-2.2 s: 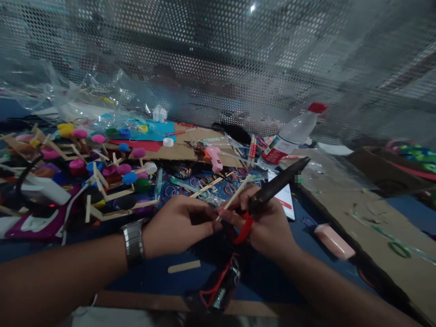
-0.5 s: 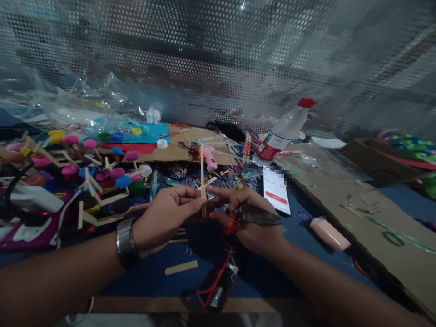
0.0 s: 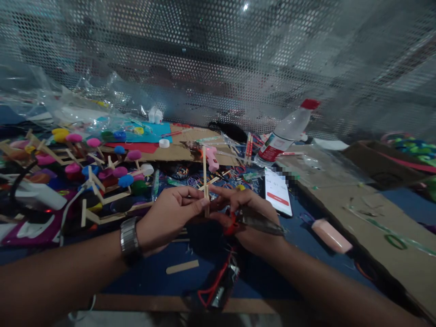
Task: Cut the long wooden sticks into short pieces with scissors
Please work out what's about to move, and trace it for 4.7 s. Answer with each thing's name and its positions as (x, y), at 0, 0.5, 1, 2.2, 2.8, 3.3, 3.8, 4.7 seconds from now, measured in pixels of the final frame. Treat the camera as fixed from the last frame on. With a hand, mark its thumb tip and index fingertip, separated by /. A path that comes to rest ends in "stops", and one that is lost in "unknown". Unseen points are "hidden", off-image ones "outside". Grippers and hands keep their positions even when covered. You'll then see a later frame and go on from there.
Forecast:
red-handled scissors: (242, 220) (242, 221) (240, 223) (282, 303) (274, 296) (268, 296) (270, 299) (263, 266)
long wooden stick: (205, 181) (205, 180) (205, 180) (235, 239) (234, 246) (231, 246) (233, 249) (234, 226)
short wooden stick piece: (208, 206) (208, 207) (207, 206) (216, 266) (213, 272) (212, 271) (212, 275) hidden
left hand: (220, 200)/(209, 202) (219, 202)/(213, 202) (220, 201)/(212, 202) (232, 270)/(228, 273) (232, 280)/(229, 279) (233, 277)/(227, 279) (235, 280)/(229, 290) (223, 249)/(220, 240)
right hand: (212, 215)/(233, 216) (212, 215)/(232, 216) (212, 216)/(230, 217) outside/(249, 308) (269, 323)/(234, 279) (255, 308)/(227, 284) (255, 318)/(222, 281) unknown

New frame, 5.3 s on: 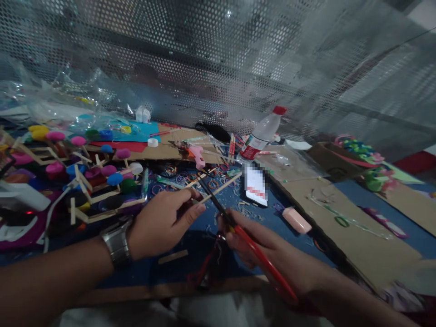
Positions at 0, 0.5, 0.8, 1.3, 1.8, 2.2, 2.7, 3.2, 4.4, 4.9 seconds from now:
red-handled scissors: (240, 233) (212, 222) (213, 221) (210, 219) (213, 214) (214, 213) (216, 214) (218, 215) (217, 221) (218, 219)
long wooden stick: (219, 189) (203, 174) (207, 178) (208, 177) (211, 172) (214, 176) (215, 179) (217, 176) (223, 188) (219, 178)
left hand: (205, 202)/(198, 209) (189, 182)/(191, 178) (192, 183)/(193, 185) (190, 182)/(192, 183) (186, 189)/(187, 201) (185, 190)/(188, 202) (184, 193)/(193, 196) (187, 191)/(196, 197) (181, 199)/(199, 204) (189, 193)/(199, 199)
right hand: (225, 234)/(215, 232) (201, 221)/(199, 209) (199, 226)/(193, 203) (212, 223)/(195, 196) (213, 218)/(200, 197) (211, 216)/(201, 194) (206, 218)/(198, 192) (208, 217)/(198, 192) (205, 220)/(198, 198) (206, 219)/(199, 201)

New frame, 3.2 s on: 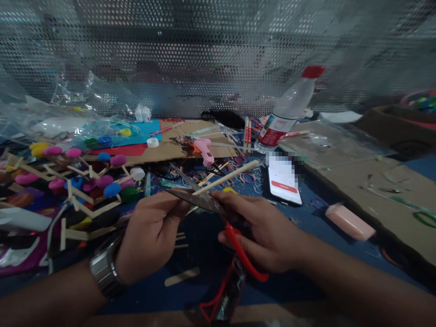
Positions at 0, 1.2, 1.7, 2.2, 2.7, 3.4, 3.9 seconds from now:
long wooden stick: (225, 179) (233, 194) (228, 181) (231, 187) (233, 195) (228, 183) (228, 179)
left hand: (186, 202)/(199, 207) (181, 211)/(203, 217) (190, 204)/(203, 209) (184, 205)/(194, 217) (185, 208)/(199, 220) (189, 207)/(200, 219) (185, 203)/(192, 225)
right hand: (217, 233)/(203, 199) (213, 237)/(204, 205) (214, 235)/(205, 210) (215, 237)/(207, 209) (214, 239)/(202, 206) (216, 237)/(206, 209) (214, 234)/(206, 207)

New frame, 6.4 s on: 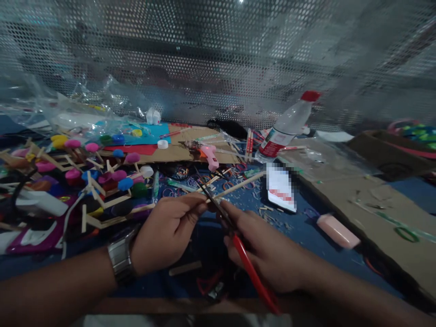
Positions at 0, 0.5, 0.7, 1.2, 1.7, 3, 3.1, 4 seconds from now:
red-handled scissors: (236, 239) (240, 235) (238, 231) (238, 222) (224, 206) (229, 217) stops
long wooden stick: (236, 187) (228, 179) (223, 179) (193, 158) (185, 148) (221, 233) (219, 228) (225, 203)
left hand: (205, 203)/(214, 220) (207, 197)/(208, 218) (204, 195)/(200, 220) (188, 174)/(192, 191) (179, 174)/(186, 189) (218, 232)/(205, 247) (218, 229)/(206, 245) (202, 205)/(208, 219)
right hand: (229, 247)/(217, 230) (230, 248)/(223, 234) (227, 249)/(221, 234) (216, 224)/(217, 211) (225, 217)/(218, 196) (222, 234)/(232, 251) (222, 233)/(232, 250) (232, 206)/(217, 213)

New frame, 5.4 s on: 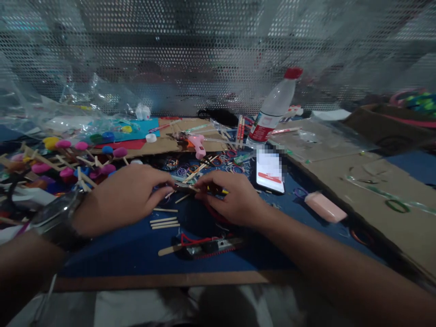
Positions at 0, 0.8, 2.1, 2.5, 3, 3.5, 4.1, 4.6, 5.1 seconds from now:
long wooden stick: (194, 188) (206, 188) (186, 205) (188, 183) (185, 174) (184, 178) (189, 179) (191, 179) (193, 180)
left hand: (172, 190)/(174, 189) (188, 189)/(192, 188) (161, 195)/(163, 212) (164, 184)/(166, 182) (166, 179)/(166, 174) (170, 180)/(172, 177) (174, 183)/(176, 180) (176, 183)/(177, 179) (178, 186)/(177, 181)
right hand: (199, 194)/(194, 190) (213, 175)/(204, 177) (201, 222)/(190, 207) (228, 204)/(220, 197) (187, 248)/(172, 241) (186, 234)/(183, 239) (181, 231)/(186, 235) (184, 230)/(184, 229) (185, 228)/(186, 227)

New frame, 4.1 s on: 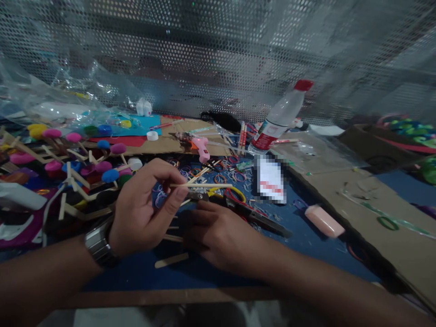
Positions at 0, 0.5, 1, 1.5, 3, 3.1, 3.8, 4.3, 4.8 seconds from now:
long wooden stick: (202, 185) (203, 185) (205, 186) (206, 185) (208, 191) (208, 190) (199, 177) (214, 188) (204, 192)
left hand: (183, 188)/(186, 185) (185, 188)/(187, 184) (187, 191)/(187, 186) (185, 192)/(187, 187) (195, 191)/(193, 194) (195, 191)/(193, 192) (183, 181)/(183, 181) (196, 193)/(193, 197) (207, 212)/(201, 222)
right hand: (182, 240)/(186, 244) (185, 239)/(185, 238) (186, 236)/(187, 235) (188, 230)/(190, 230) (207, 197)/(205, 205) (207, 196)/(205, 205) (197, 220)/(204, 229) (203, 201)/(200, 200) (205, 203)/(209, 195)

